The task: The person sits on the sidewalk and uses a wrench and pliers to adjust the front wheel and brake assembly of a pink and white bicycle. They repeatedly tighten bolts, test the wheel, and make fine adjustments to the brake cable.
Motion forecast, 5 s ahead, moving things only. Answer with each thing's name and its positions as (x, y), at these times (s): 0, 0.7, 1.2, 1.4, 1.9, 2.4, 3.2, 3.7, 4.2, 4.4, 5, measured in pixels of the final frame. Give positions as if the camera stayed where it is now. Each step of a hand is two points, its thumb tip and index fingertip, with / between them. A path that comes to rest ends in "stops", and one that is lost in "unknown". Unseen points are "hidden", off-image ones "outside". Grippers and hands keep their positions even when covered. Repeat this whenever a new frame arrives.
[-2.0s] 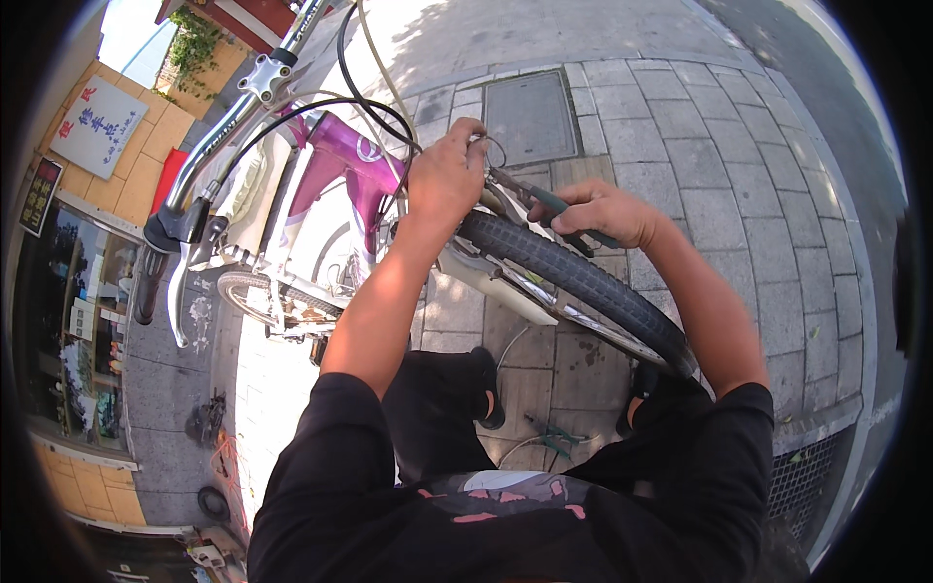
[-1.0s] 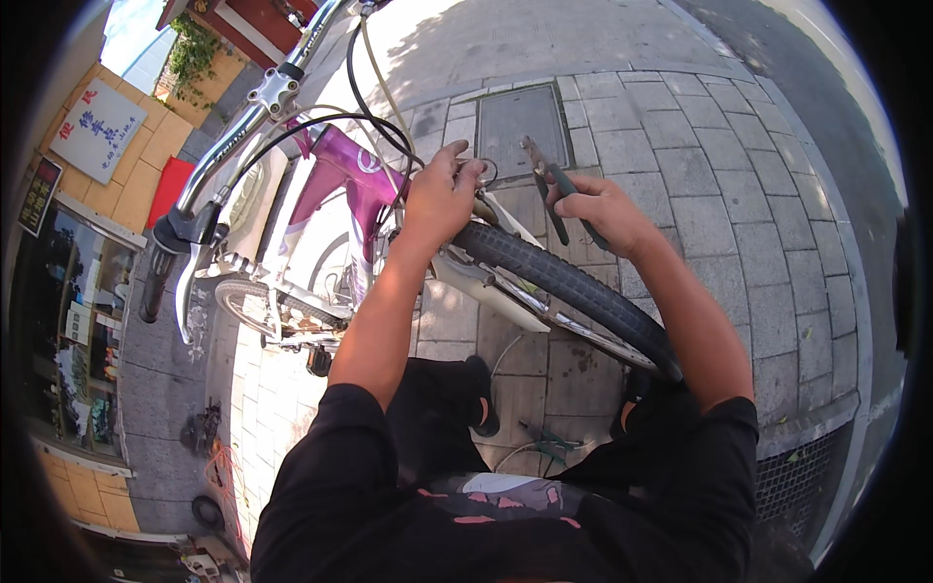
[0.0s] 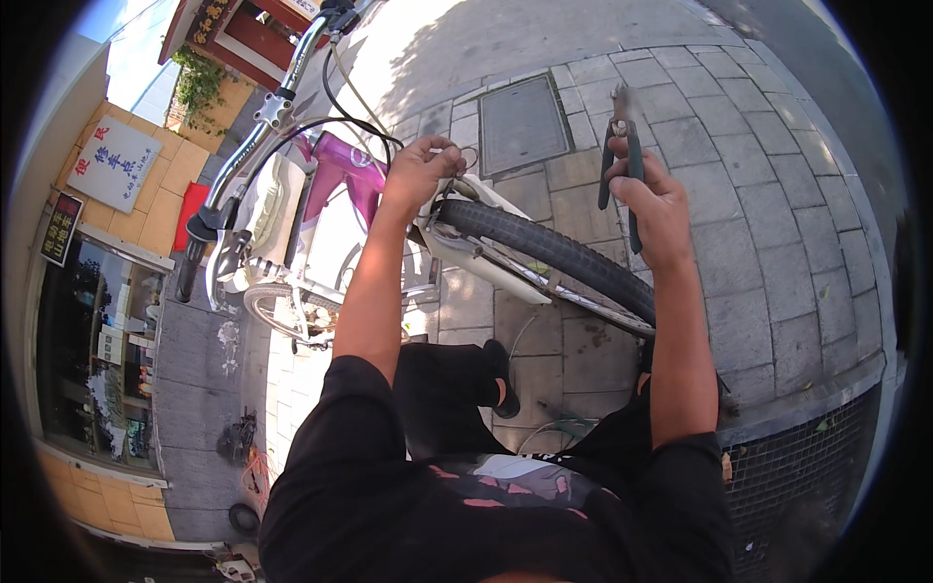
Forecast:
green-handled cable cutter pliers: (624, 152) (625, 151) (623, 152) (620, 152) (613, 152) (611, 151) (601, 159) (535, 190) (518, 184) (523, 179) (524, 173)
left hand: (456, 150)/(454, 146) (461, 154)/(468, 163) (451, 152)/(459, 149) (446, 150)/(453, 150) (440, 147)/(444, 148) (449, 152)/(455, 159) (445, 147)/(449, 139) (461, 119)/(469, 123) (468, 121)/(478, 124) (472, 124)/(482, 127) (475, 124)/(484, 128)
right hand: (618, 186)/(609, 176) (616, 178)/(608, 171) (614, 178)/(605, 169) (609, 181)/(602, 170) (606, 185)/(597, 175) (604, 183)/(595, 173) (595, 196)/(580, 171) (542, 215)/(525, 206) (530, 213)/(512, 204) (536, 204)/(521, 199) (536, 202)/(529, 182)

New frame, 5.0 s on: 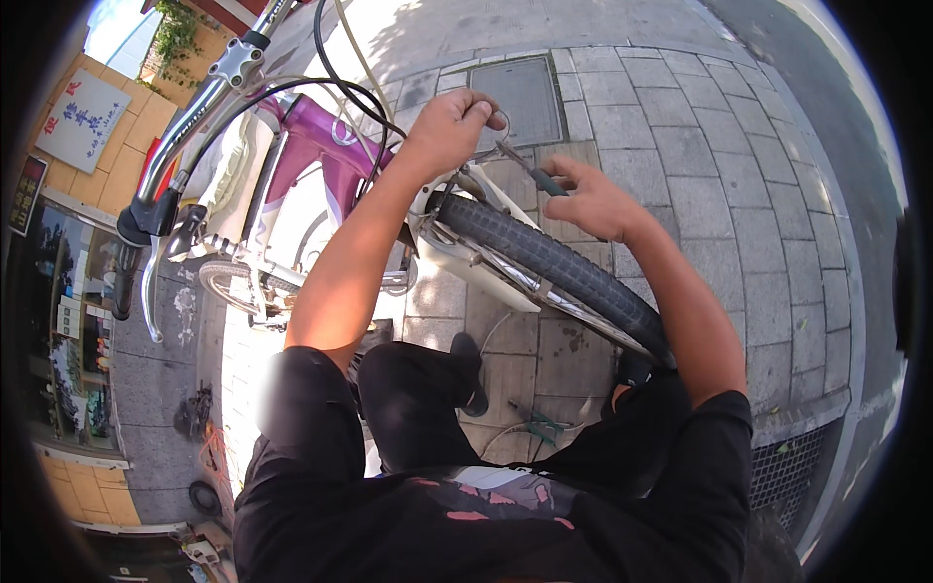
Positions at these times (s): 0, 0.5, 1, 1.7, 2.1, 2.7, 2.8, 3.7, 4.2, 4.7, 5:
green-handled cable cutter pliers: (536, 173) (550, 171) (551, 167) (586, 186) (617, 233) (455, 305) (442, 311) (437, 317) (439, 314) stops
left hand: (487, 106)/(495, 112) (491, 114)/(499, 116) (493, 116)/(501, 116) (502, 114)/(505, 114) (500, 62)/(490, 50) (474, 295)/(498, 274) (454, 305)/(477, 299) (452, 314)/(467, 308) (455, 314)/(470, 308) (460, 301)/(479, 298) (461, 307)/(478, 302)
right hand: (548, 211)/(539, 183) (562, 203)/(557, 182) (555, 191)/(573, 173) (583, 213)/(600, 212) (620, 250)/(632, 249) (546, 182)/(542, 175) (528, 168)/(530, 153) (518, 149)/(501, 136) (511, 166)/(515, 170) (510, 184)/(519, 185) (516, 174)/(518, 180)

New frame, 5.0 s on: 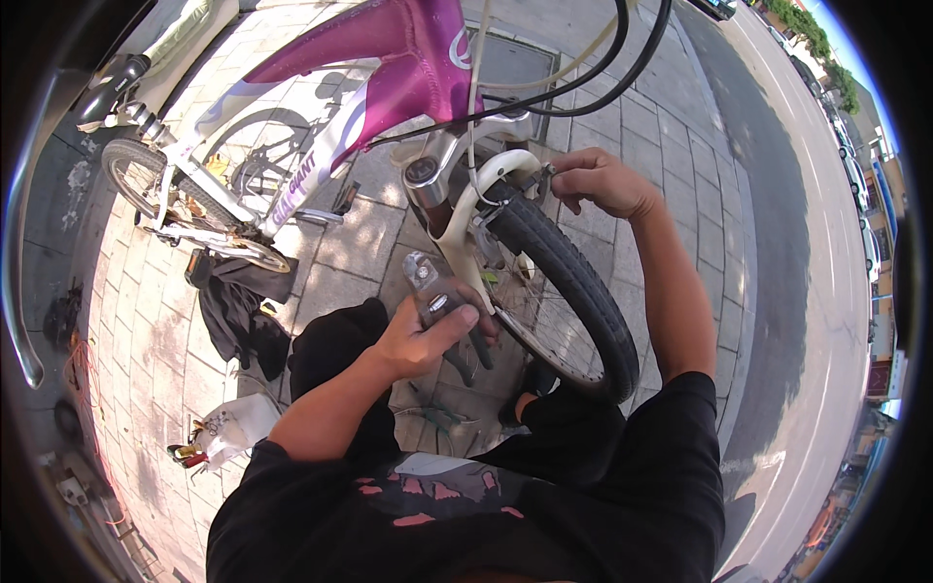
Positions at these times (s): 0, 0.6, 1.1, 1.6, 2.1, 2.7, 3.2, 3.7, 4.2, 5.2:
green-handled cable cutter pliers: (442, 306) (442, 310) (442, 309) (445, 306) (454, 312) (458, 311) (453, 310) (438, 313) (463, 312) (469, 347)
right hand: (556, 184)/(550, 188) (575, 183)/(579, 157) (550, 188)/(553, 164) (552, 188)/(551, 170) (552, 188)/(550, 166) (550, 185)/(541, 169) (567, 180)/(555, 168) (553, 200)/(538, 187) (515, 386)/(545, 313) (454, 374)/(473, 350)

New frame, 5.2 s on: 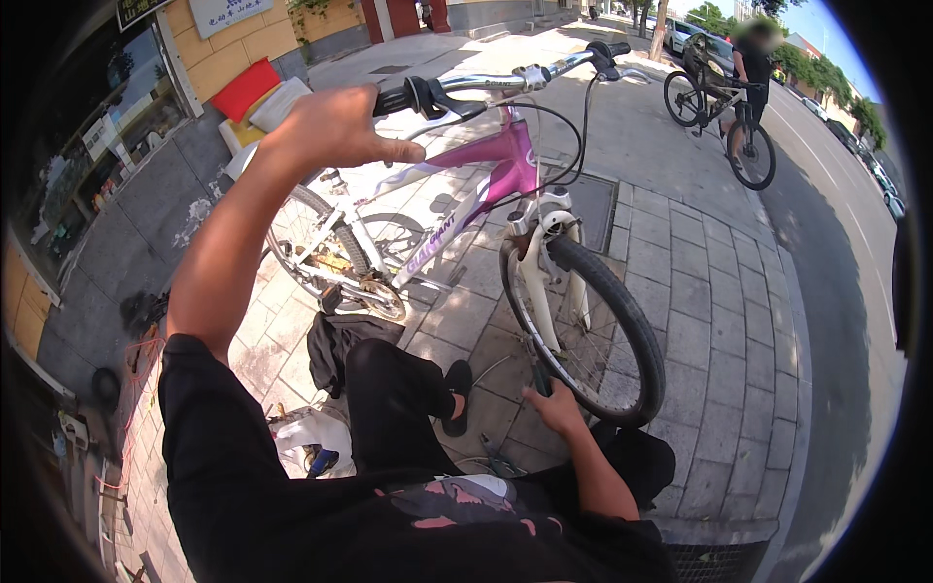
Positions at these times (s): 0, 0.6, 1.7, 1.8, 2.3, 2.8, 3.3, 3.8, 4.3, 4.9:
green-handled cable cutter pliers: (539, 376) (530, 382) (524, 390) (525, 392) (521, 391) (522, 392) (521, 392) (537, 383) (457, 370) (362, 365)
left hand: (417, 161)/(358, 117) (388, 144)/(368, 98) (383, 129)/(369, 89) (382, 128)/(369, 88) (383, 131)/(370, 87) (389, 140)/(376, 85) (390, 138)/(379, 86) (438, 136)/(395, 71) (463, 390)/(456, 354) (379, 384)/(384, 358)
right hand: (526, 392)/(543, 385) (521, 403)/(541, 394) (520, 413)/(543, 399) (520, 414)/(543, 400) (520, 415)/(543, 400) (521, 416)/(544, 401) (520, 416)/(543, 399) (527, 404)/(550, 386) (452, 397)/(461, 362) (368, 397)/(369, 372)

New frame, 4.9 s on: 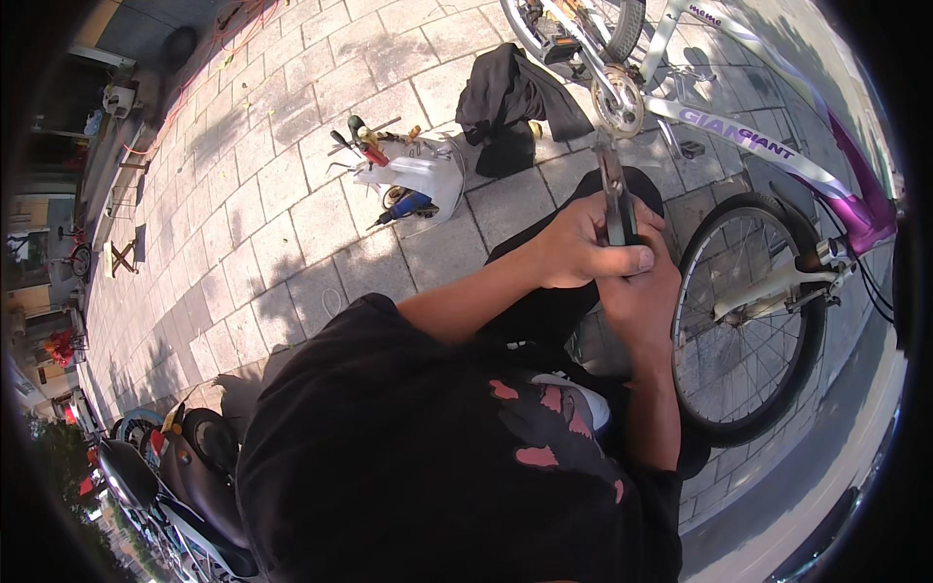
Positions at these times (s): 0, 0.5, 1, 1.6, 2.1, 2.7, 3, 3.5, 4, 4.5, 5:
green-handled cable cutter pliers: (617, 204) (579, 180) (627, 203) (672, 251) (654, 253) (444, 247) (407, 209) hidden hidden hidden hidden
left hand: (638, 265)/(649, 223) (603, 201)/(614, 172) (639, 208)/(654, 192) (704, 235)/(694, 237) (681, 214)/(682, 245) (452, 223)/(450, 235) (404, 206)/(401, 221) (727, 236)/(735, 220) (810, 278)/(821, 264) stops
right hand: (598, 252)/(617, 219) (592, 262)/(636, 220) (631, 272)/(676, 238) (655, 304)/(680, 277) (656, 316)/(654, 305) (675, 302)/(675, 301) (703, 326)/(706, 324) (825, 310)/(831, 302) (814, 283)/(822, 285) (818, 282)/(822, 290) (819, 283)/(822, 281)

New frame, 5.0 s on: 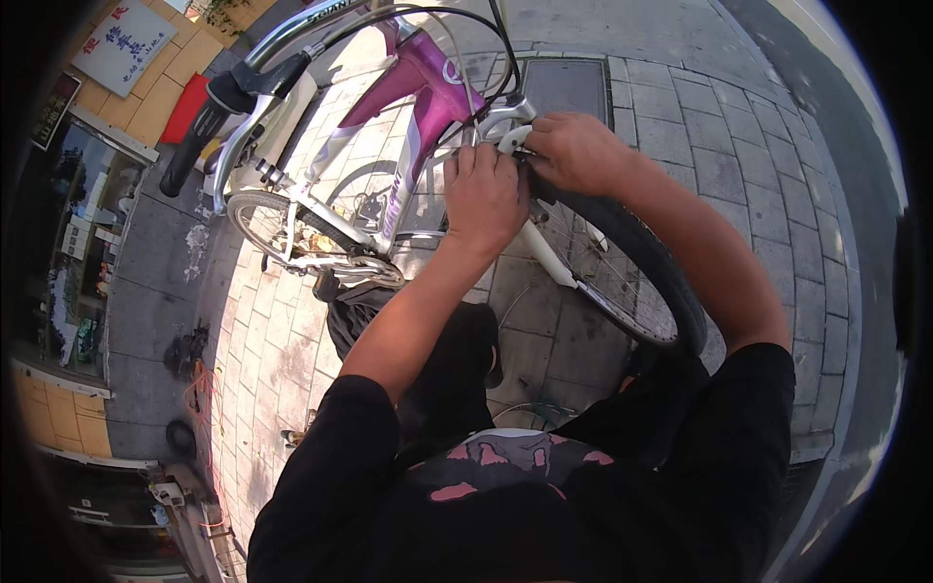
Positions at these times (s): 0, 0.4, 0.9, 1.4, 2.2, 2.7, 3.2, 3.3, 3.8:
left hand: (521, 174)/(510, 166) (261, 152)/(190, 113) (235, 157)/(204, 116) (241, 157)/(208, 113) (240, 138)/(209, 104) (256, 123)/(219, 83) (347, 215)/(324, 194) (487, 240)/(459, 211) (544, 211)/(535, 206)
right hand: (538, 162)/(542, 152) (625, 215)/(629, 201) (624, 252)/(627, 241) (642, 254)/(648, 240) (651, 260)/(678, 229) (661, 239)/(692, 214) (660, 246)/(687, 222) (661, 250)/(686, 225) (681, 266)/(698, 233)

